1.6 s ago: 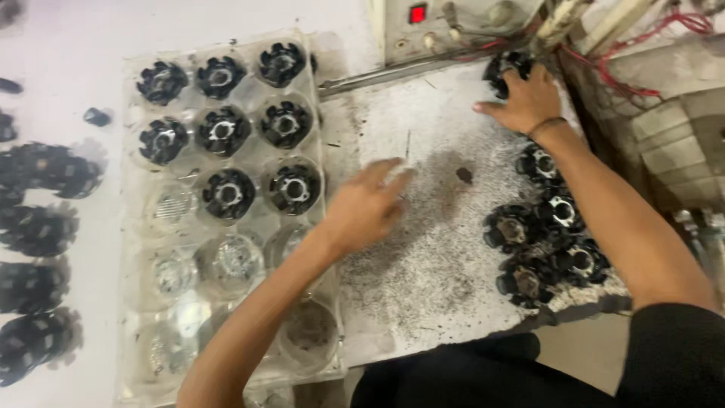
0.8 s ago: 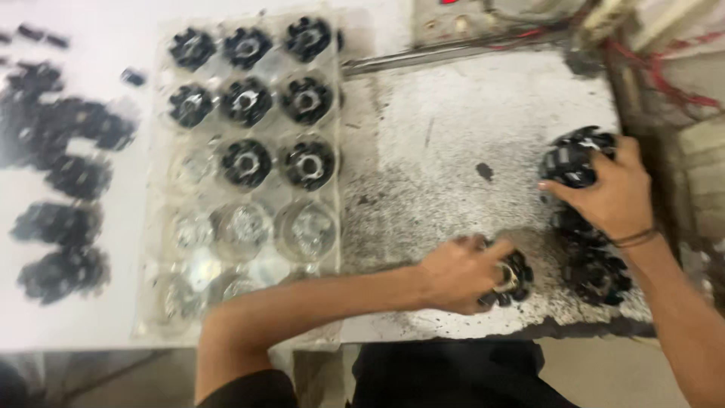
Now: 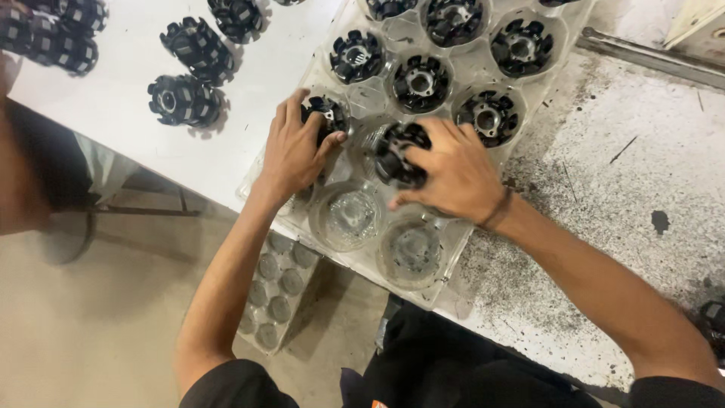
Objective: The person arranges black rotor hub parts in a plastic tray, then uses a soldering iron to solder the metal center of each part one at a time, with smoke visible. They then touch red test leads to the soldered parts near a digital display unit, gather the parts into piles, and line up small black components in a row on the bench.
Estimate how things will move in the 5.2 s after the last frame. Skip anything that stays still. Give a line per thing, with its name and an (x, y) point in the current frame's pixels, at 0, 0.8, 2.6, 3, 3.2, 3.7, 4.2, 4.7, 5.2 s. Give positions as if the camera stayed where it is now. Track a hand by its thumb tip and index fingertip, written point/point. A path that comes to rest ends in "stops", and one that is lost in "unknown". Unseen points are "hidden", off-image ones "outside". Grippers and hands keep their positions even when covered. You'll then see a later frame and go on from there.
clear plastic tray: (419, 108) (419, 108) outside outside stops
black rotor hub: (402, 153) outside outside outside outside outside outside outside hidden
black rotor hub: (323, 118) (364, 57) hidden hidden hidden hidden hidden hidden hidden
black rotor hub: hidden hidden outside outside outside (568, 144) (605, 145) (568, 129) (654, 222)
black rotor hub: hidden hidden hidden hidden hidden (542, 154) (579, 153) (549, 142) (569, 145)
left hand: (345, 134)/(321, 121) (632, 387)/(686, 378) (445, 40)/(390, 62) outside (326, 39)/outside (212, 78)/(184, 39) (280, 8)/outside (449, 97)/(439, 66) (513, 181)/(510, 152)
right hand: (393, 211)/(411, 161) (683, 328)/(711, 283) (555, 73)/(579, 48) (521, 97)/(549, 62) (488, 102)/(512, 56) (552, 184)/(565, 130) (572, 179)/(602, 126) (555, 121)/(575, 93) (618, 240)/(651, 222)

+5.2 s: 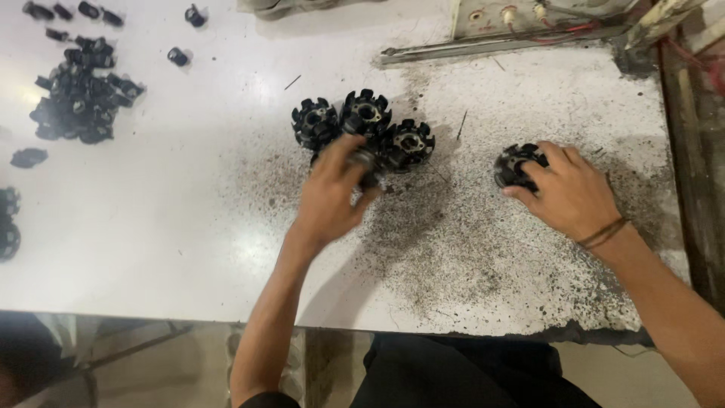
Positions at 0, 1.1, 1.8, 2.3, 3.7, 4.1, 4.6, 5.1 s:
black rotor hub: (521, 168) (535, 70) stops
black rotor hub: (408, 144) (538, 125) (540, 126) (545, 118) stops
black rotor hub: hidden hidden (551, 205) (539, 175) (549, 170) stops
black rotor hub: hidden hidden (402, 151) (405, 148) (553, 294) (562, 286) (570, 285) (570, 285)
black rotor hub: (365, 114) (365, 114) (365, 114) (365, 114) (365, 114) (365, 114) (417, 144) (470, 86)
left hand: (382, 191)/(370, 169) (457, 144)/(428, 122) (517, 161)/(521, 135) (419, 172)/(403, 155) (548, 321)/(544, 284) (521, 240)/(529, 207) (401, 166)/(411, 129) (489, 187)/(476, 146)
right hand: (502, 195)/(524, 168) (519, 176)/(539, 138) (537, 230)/(553, 200) (527, 212)/(543, 187) (563, 293)/(564, 259) (546, 317)/(564, 293) (432, 195)/(443, 132) (464, 113)/(469, 70)

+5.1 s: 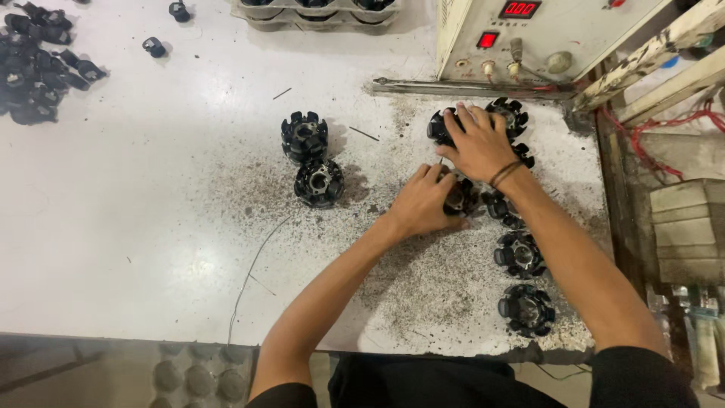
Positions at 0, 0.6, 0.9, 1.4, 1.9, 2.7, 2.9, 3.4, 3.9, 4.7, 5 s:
black rotor hub: (458, 195) (455, 165) stops
black rotor hub: hidden hidden hidden (338, 188) (460, 209) stops
black rotor hub: (318, 182) (318, 182) (318, 178) (454, 234) (461, 275) (466, 259) stops
black rotor hub: (304, 135) (304, 135) (304, 135) (304, 135) (304, 135) (352, 176) (450, 321) (469, 307) (479, 310) stops
black rotor hub: hidden hidden hidden hidden hidden hidden (331, 176) (330, 174) (388, 211) (395, 215) (395, 215)
soldering iron with taped handle: hidden hidden hidden hidden hidden hidden hidden hidden hidden (714, 329) outside
thin solder wire: (249, 272) (249, 272) (249, 272) (249, 272) (249, 272) (249, 272) (249, 272) (249, 272) (233, 312) (435, 336) (536, 348)
left hand: (458, 219)/(449, 181) (447, 138)/(445, 113) (336, 191)/(310, 171) (384, 215)/(363, 189) (444, 258)/(449, 240) (363, 204)/(352, 186) (425, 345)/(439, 322) (352, 203)/(335, 174) (273, 233)/(278, 226) (494, 340)/(515, 339) (528, 355)/(538, 353)
right hand: (439, 150)/(446, 113) (441, 196)/(453, 177) (448, 201)/(458, 173) (445, 250)/(452, 220) (459, 275)/(459, 244) (450, 285)/(463, 262) (468, 294)/(469, 266) (459, 327)/(468, 298) (395, 241)/(402, 224) (661, 358)/(678, 362) outside

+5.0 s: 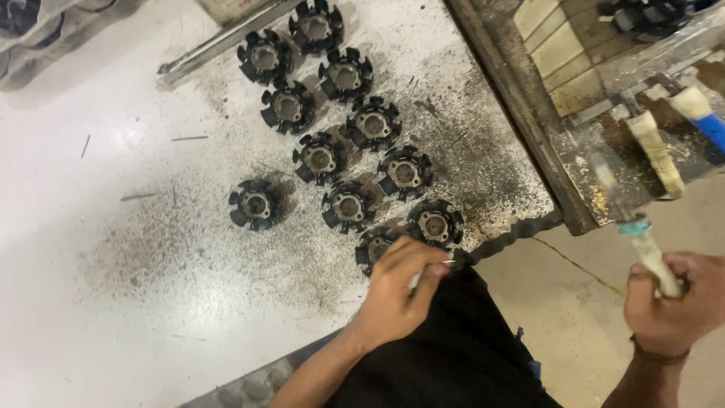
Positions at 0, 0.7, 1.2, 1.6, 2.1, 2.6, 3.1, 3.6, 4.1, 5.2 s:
soldering iron with taped handle: (640, 238) (500, 245) (538, 293) (530, 294) (528, 241) (506, 219) (502, 195) (475, 155) (451, 124) (420, 55)
thin solder wire: (446, 262) (488, 272) hidden hidden hidden (336, 315) (330, 300) (324, 284) (329, 285) (313, 238)
left hand: (442, 272)/(449, 266) (467, 275)/(486, 264) (404, 260)/(415, 243) (418, 263)/(425, 249) (374, 235)/(377, 223) (387, 214)/(393, 200) (376, 215)/(382, 201) (353, 164)/(361, 148) (372, 154)/(374, 140) (341, 96)/(344, 87)
right hand: (638, 264)/(652, 267) (564, 272)/(506, 219) (530, 293)/(529, 268) (513, 288)/(513, 268) (527, 241)/(519, 226) (494, 218)/(493, 199) (485, 193)/(480, 174) (467, 156)/(464, 138) (433, 132)/(431, 114) (398, 57)/(401, 48)

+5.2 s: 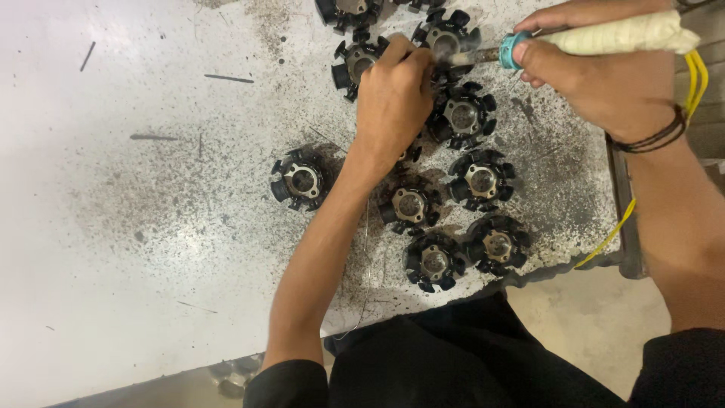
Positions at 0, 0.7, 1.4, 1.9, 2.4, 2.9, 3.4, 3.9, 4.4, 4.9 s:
soldering iron with taped handle: (555, 45) outside outside (454, 5) outside outside (474, 88) (466, 83) (475, 50) (478, 11)
thin solder wire: (366, 232) (350, 221) (328, 222) (332, 226) (332, 225) (341, 215) (319, 309) (321, 304) (327, 279) (310, 255)
left hand: (424, 66)/(431, 55) outside outside (320, 26)/(331, 10) (328, 15)/(332, 8) (336, 6)/(335, 1) (329, 94)/(344, 69) (345, 102)/(356, 84) (335, 97)/(338, 78) (312, 30)/(321, 18)
right hand: (527, 41)/(530, 29) outside outside (437, 5)/outside outside outside (459, 91)/(454, 69) (444, 80)/(441, 62) (458, 47)/(452, 35) (466, 17)/outside

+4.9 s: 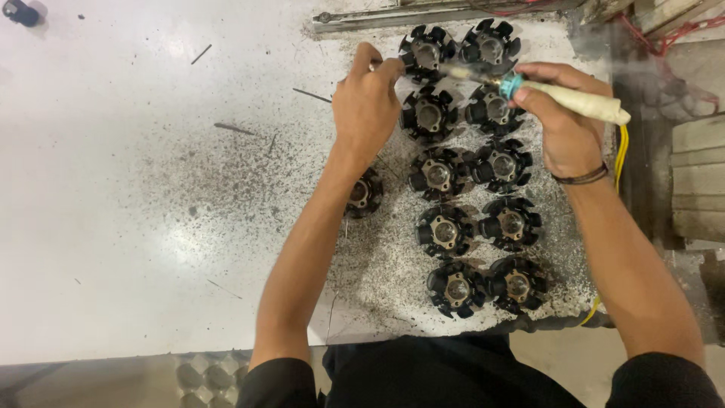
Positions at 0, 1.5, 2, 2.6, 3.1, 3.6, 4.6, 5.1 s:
soldering iron with taped handle: (530, 91) (516, 231) (543, 262) (526, 313) (529, 304) (522, 314) (531, 385) (525, 391)
thin solder wire: (338, 266) (331, 328) hidden hidden hidden hidden hidden hidden
left hand: (389, 77)/(399, 69) (417, 203)/(426, 191) (401, 235)/(417, 226) (409, 259)/(425, 246) (410, 257)/(423, 246) (419, 263)/(431, 249) (410, 313)/(434, 298) (429, 318)/(442, 304)
right hand: (520, 93)/(521, 69) (502, 221)/(507, 204) (533, 254)/(535, 233) (517, 305)/(523, 284) (520, 298)/(526, 281) (507, 304)/(515, 279) (522, 375)/(529, 355) (512, 378)/(521, 353)

